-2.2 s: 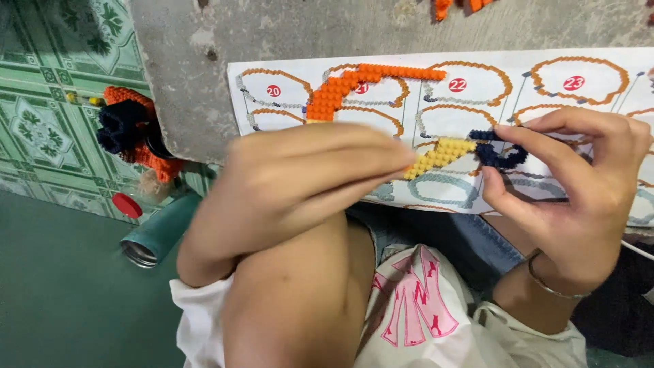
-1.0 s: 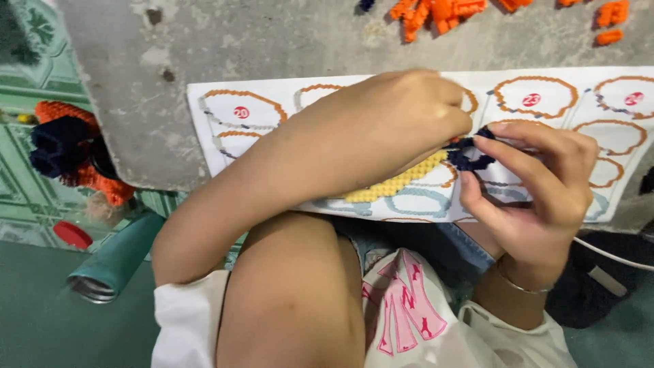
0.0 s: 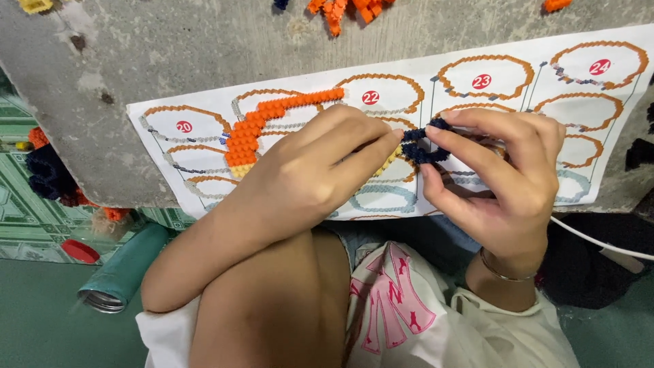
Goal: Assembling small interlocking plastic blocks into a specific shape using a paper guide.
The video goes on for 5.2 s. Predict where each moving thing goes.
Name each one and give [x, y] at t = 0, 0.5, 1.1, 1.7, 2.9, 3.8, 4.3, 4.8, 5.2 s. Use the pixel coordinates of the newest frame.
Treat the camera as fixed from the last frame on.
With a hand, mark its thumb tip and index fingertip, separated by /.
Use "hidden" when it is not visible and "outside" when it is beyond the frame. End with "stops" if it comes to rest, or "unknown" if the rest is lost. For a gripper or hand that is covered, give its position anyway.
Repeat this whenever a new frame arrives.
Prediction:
left hand: [377, 160]/[397, 135] [381, 149]/[395, 131] [383, 149]/[394, 134] [378, 148]/[393, 128] [378, 150]/[392, 139] [380, 153]/[395, 147] [381, 152]/[395, 149] [386, 154]/[396, 153] [387, 160]/[410, 136]

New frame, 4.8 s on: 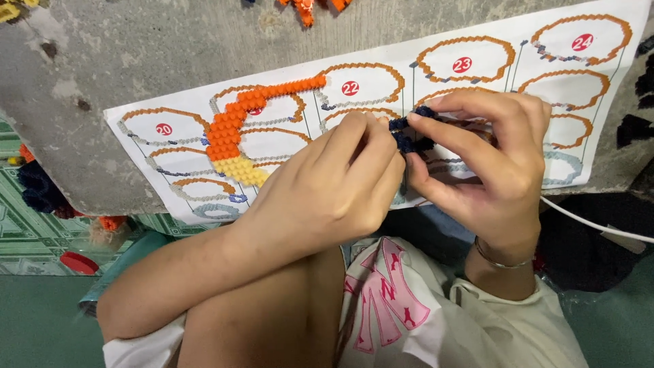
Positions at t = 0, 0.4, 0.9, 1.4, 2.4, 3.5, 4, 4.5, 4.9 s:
curved orange, yellow and navy block assembly: [224, 152] [222, 149] [225, 145] [227, 144] [226, 145] [225, 145] [224, 146] [227, 148] [195, 67]
small orange block: hidden hidden hidden hidden hidden [388, 112] [388, 114] [392, 116] [378, 165]
left hand: [367, 144]/[377, 143] [368, 150]/[388, 124] [371, 148]/[394, 117] [380, 143]/[393, 119] [376, 150]/[388, 122] [373, 150]/[387, 121] [370, 148]/[387, 121] [373, 138]/[393, 122] [372, 188]/[381, 180]
right hand: [407, 158]/[412, 120] [409, 158]/[414, 122] [406, 155]/[413, 120] [408, 155]/[413, 121] [407, 153]/[412, 121] [407, 155]/[412, 120] [406, 156]/[411, 122] [410, 155]/[414, 120] [387, 211]/[393, 181]

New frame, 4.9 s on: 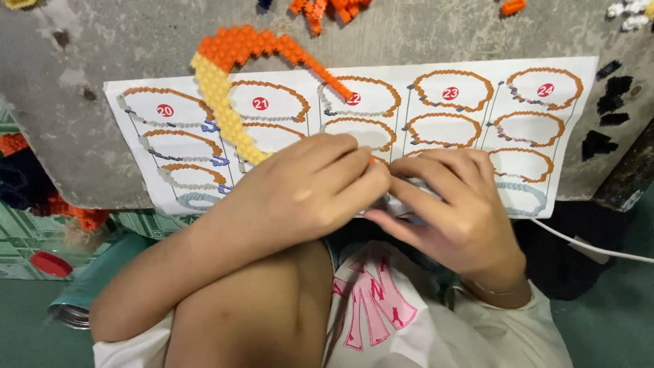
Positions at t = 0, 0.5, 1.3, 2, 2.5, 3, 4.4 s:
curved orange, yellow and navy block assembly: [209, 63] [186, 65] [197, 33] [197, 39] [196, 39] [195, 39] [216, 61]
small orange block: [372, 160] [346, 160] [324, 163] [320, 160] [319, 161] hidden hidden
left hand: [366, 182]/[375, 173] [314, 189]/[323, 170] [282, 182]/[292, 167] [279, 179]/[290, 164] [281, 177]/[289, 163] [280, 176]/[290, 161] [295, 193]/[294, 162]
right hand: [375, 209]/[382, 180] [366, 180]/[350, 148] [338, 170]/[327, 157] [335, 167]/[321, 155] [335, 167]/[321, 154] [328, 171]/[315, 154] [317, 183]/[326, 186]

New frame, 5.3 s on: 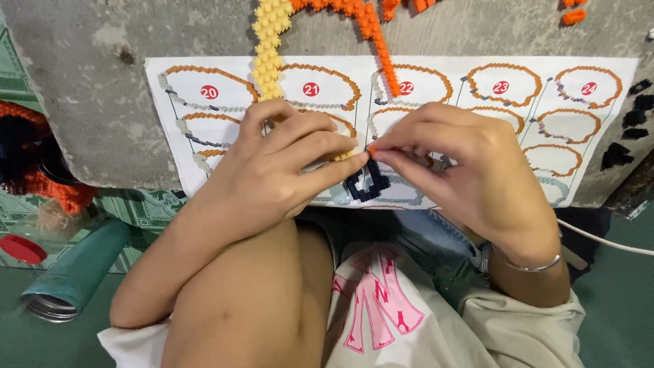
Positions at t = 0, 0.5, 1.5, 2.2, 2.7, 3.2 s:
curved orange, yellow and navy block assembly: [273, 15] [292, 9] stops
small orange block: [372, 150] [366, 166] stops
left hand: [339, 175]/[361, 158] [317, 209]/[321, 160] [161, 98]/[149, 54] [173, 94]/[165, 51] [179, 99]/[171, 61] [333, 210]/[341, 183]
right hand: [386, 162]/[382, 151] [382, 198]/[375, 169] [490, 72]/[516, 94] [570, 20]/[600, 7] [560, 15]/[588, 12] [400, 179]/[397, 164]

